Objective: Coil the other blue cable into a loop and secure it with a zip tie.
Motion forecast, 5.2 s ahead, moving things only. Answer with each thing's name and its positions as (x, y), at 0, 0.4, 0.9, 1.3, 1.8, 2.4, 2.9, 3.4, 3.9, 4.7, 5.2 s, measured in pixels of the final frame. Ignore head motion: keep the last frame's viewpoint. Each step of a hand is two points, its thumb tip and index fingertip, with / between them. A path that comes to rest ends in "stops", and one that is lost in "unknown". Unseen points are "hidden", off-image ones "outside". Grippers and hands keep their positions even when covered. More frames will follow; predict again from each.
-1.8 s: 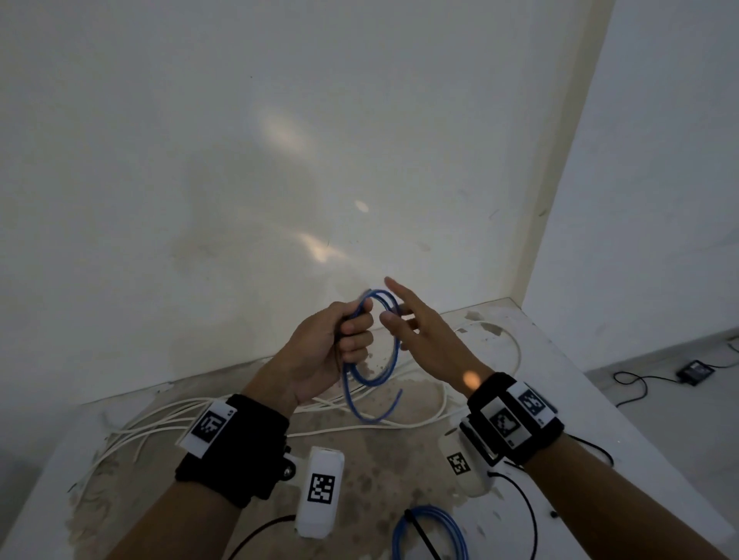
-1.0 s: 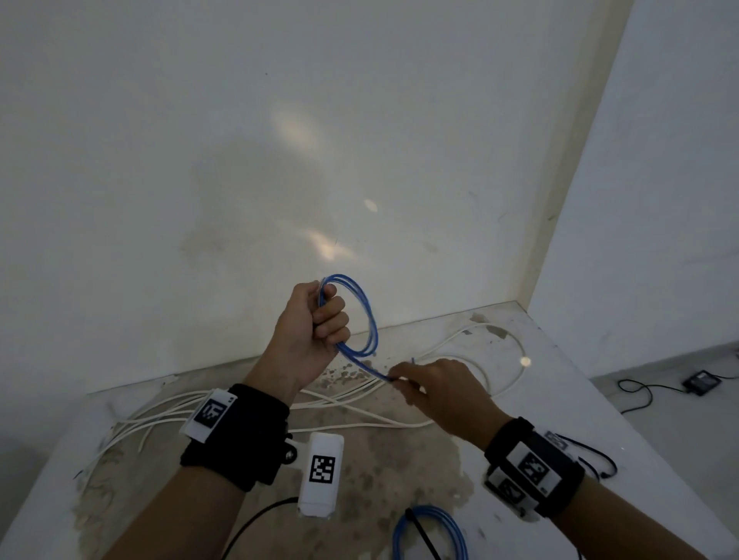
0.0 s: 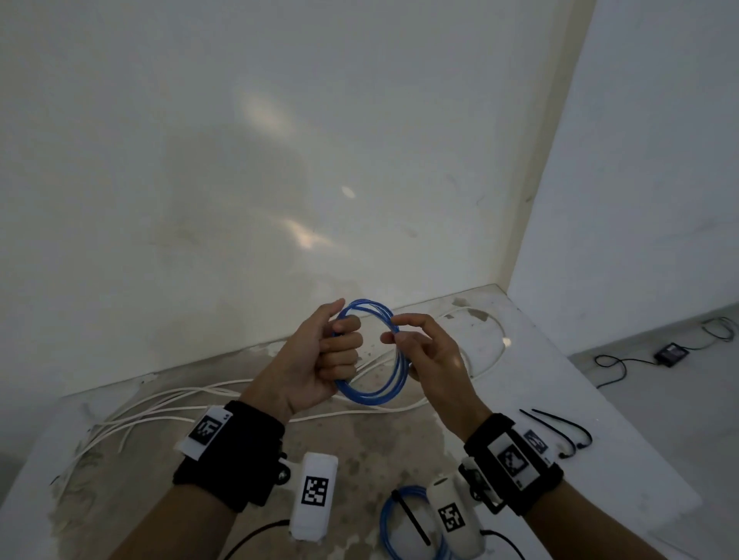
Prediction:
blue cable: (372, 352) (413, 371) (441, 401) (449, 418) (442, 419) (429, 380) (444, 371) (434, 368) (408, 386) (375, 400) (367, 392)
black zip tie: hidden hidden hidden (526, 450) (522, 458) (483, 371) (439, 327) (423, 321) (414, 326) (378, 327) (366, 326)
left hand: (346, 304)/(336, 332) (384, 343)/(390, 351) (419, 346)/(427, 373) (434, 372)/(443, 397) (426, 376)/(434, 400) (402, 341)/(415, 364) (417, 326)/(430, 354) (430, 335)/(443, 347) (408, 334)/(418, 361) (372, 336)/(372, 337) (353, 336)/(367, 323)
right hand: (401, 334)/(394, 322) (445, 338)/(423, 331) (458, 357)/(437, 361) (511, 417)/(505, 418) (540, 502)/(527, 482) (517, 372)/(499, 369) (477, 336)/(464, 328) (454, 327)/(444, 316) (426, 333)/(417, 328) (395, 345)/(386, 338) (401, 337)/(392, 326)

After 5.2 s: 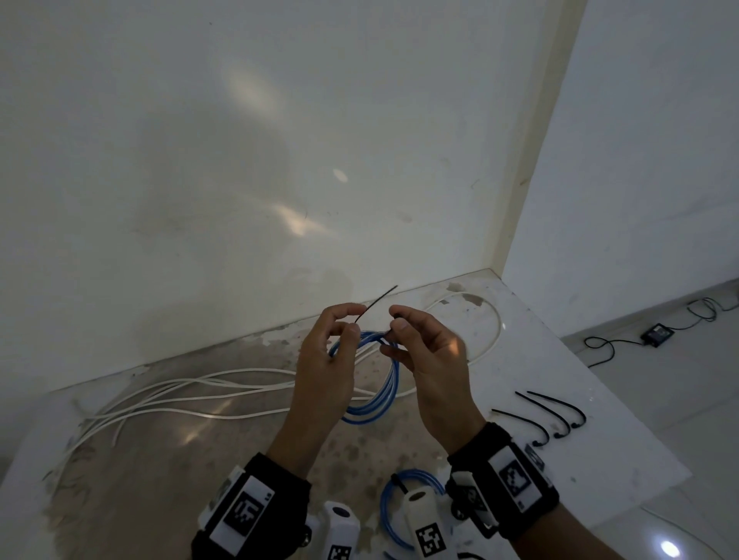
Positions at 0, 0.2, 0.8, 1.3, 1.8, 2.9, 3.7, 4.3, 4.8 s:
blue cable: (367, 379) (371, 378) (373, 377) (370, 378) (367, 379) (367, 384) (375, 386) (364, 348) (371, 357)
black zip tie: (365, 312) (374, 318) (374, 321) (364, 322) (361, 328) (364, 331) (362, 332) (323, 317) (338, 331)
left hand: (351, 323)/(366, 309) (348, 322)/(367, 316) (349, 322)/(363, 322) (344, 322)/(357, 317) (346, 318)/(365, 324) (347, 322)/(364, 328) (354, 320)/(364, 324) (308, 308)/(322, 308) (329, 317)/(339, 326)
right hand: (400, 322)/(391, 311) (401, 322)/(392, 310) (402, 321)/(393, 308) (391, 332)/(382, 319) (383, 335)/(372, 322) (379, 335)/(368, 324) (376, 329)/(368, 316) (428, 369)/(436, 368) (413, 321)/(388, 311)

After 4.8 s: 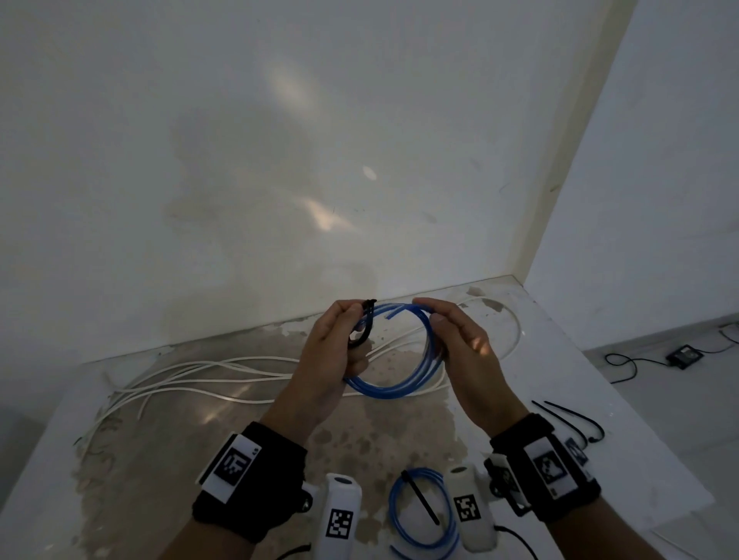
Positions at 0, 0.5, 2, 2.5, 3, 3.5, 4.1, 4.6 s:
blue cable: (394, 351) (394, 358) (398, 388) (387, 384) (393, 401) (385, 392) (396, 405) (403, 390)
black zip tie: (365, 322) (363, 322) (415, 333) (400, 313) (397, 316) (395, 327) (388, 355) (399, 317)
left hand: (355, 309)/(365, 318) (355, 307)/(367, 315) (386, 325)/(406, 329) (372, 319)/(396, 334) (386, 317)/(405, 333) (384, 320)/(399, 326) (381, 321)/(398, 327) (382, 313)/(398, 325)
right hand: (438, 318)/(413, 307) (433, 319)/(412, 301) (430, 333)/(413, 336) (410, 337)/(414, 336) (400, 340)/(398, 346) (408, 324)/(411, 317) (400, 327)/(394, 327) (435, 299)/(433, 302)

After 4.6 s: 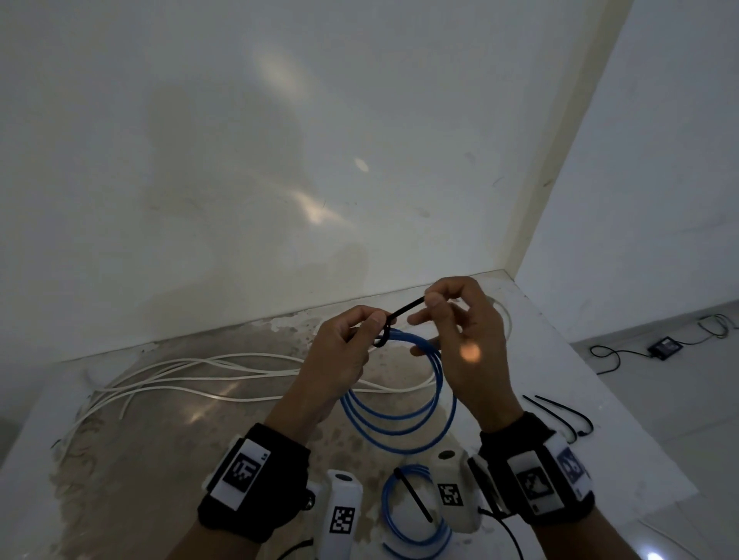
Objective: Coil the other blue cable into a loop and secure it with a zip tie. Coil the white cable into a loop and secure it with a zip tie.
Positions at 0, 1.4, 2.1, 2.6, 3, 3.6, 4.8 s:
blue cable: (398, 391) (396, 377) (397, 384) (388, 374) (386, 398) (398, 382) (340, 545)
black zip tie: (395, 316) (382, 312) (396, 318) (356, 309) (390, 319) (409, 290) (321, 493)
left hand: (377, 312)/(393, 324) (370, 307)/(393, 299) (382, 315)/(397, 311) (356, 316)/(375, 319) (375, 322)/(384, 326) (380, 308)/(393, 314) (314, 503)/(321, 499)
right hand: (432, 298)/(431, 301) (417, 324)/(395, 300) (408, 316)/(405, 293) (450, 281)/(437, 287) (391, 317)/(386, 304) (428, 275)/(418, 271) (396, 455)/(389, 457)

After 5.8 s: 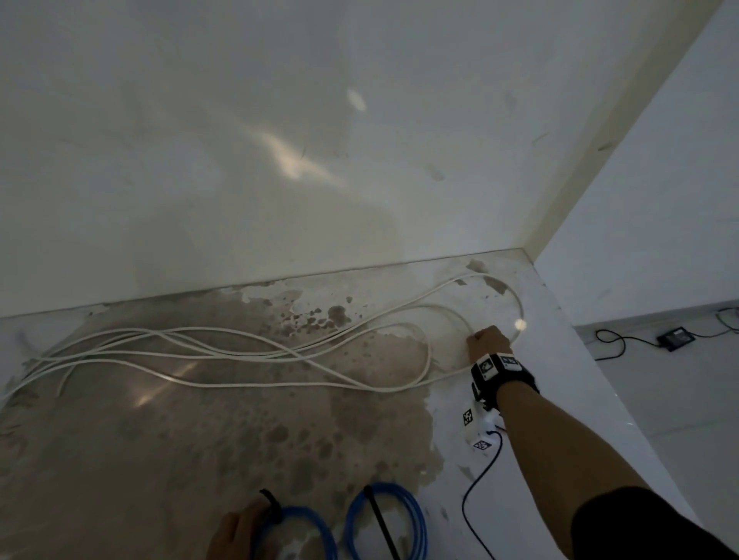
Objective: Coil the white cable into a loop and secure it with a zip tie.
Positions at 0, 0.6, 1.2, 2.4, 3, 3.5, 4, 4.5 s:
white cable: hidden hidden (338, 286) (302, 351) (79, 363) outside (128, 436) (115, 436)

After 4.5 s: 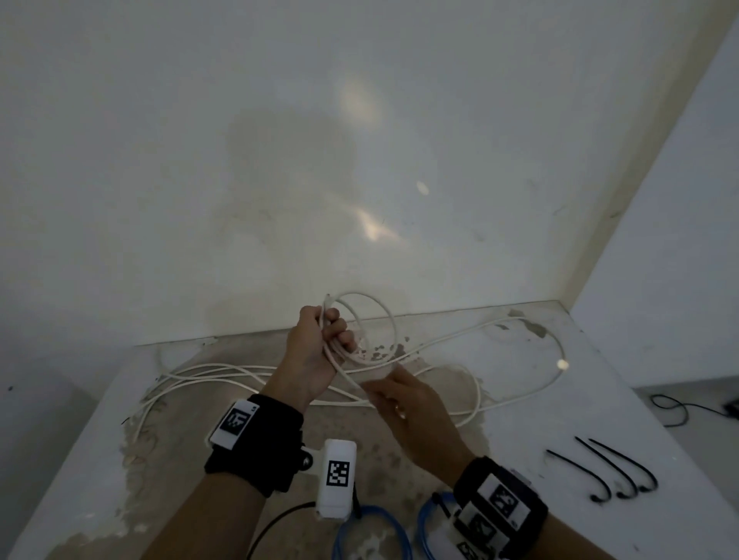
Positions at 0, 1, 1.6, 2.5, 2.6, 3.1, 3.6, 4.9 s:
white cable: (360, 333) (393, 362) (419, 375) (462, 381) (457, 381) (421, 384) (433, 409) (437, 368)
black zip tie: (583, 470) (583, 470) (583, 470) (583, 470) (583, 470) (583, 470) (583, 470) (448, 358)
left hand: (325, 311)/(333, 319) (355, 348)/(370, 348) (382, 333)/(400, 325) (425, 353)/(449, 371) (428, 351)/(443, 369) (384, 345)/(391, 367) (400, 365)/(405, 389) (404, 332)/(430, 338)
right hand: (374, 391)/(361, 379) (424, 340)/(400, 343) (456, 353)/(451, 329) (498, 367)/(483, 349) (492, 368)/(474, 353) (534, 406)/(522, 393) (608, 523)/(606, 506) (475, 356)/(466, 358)

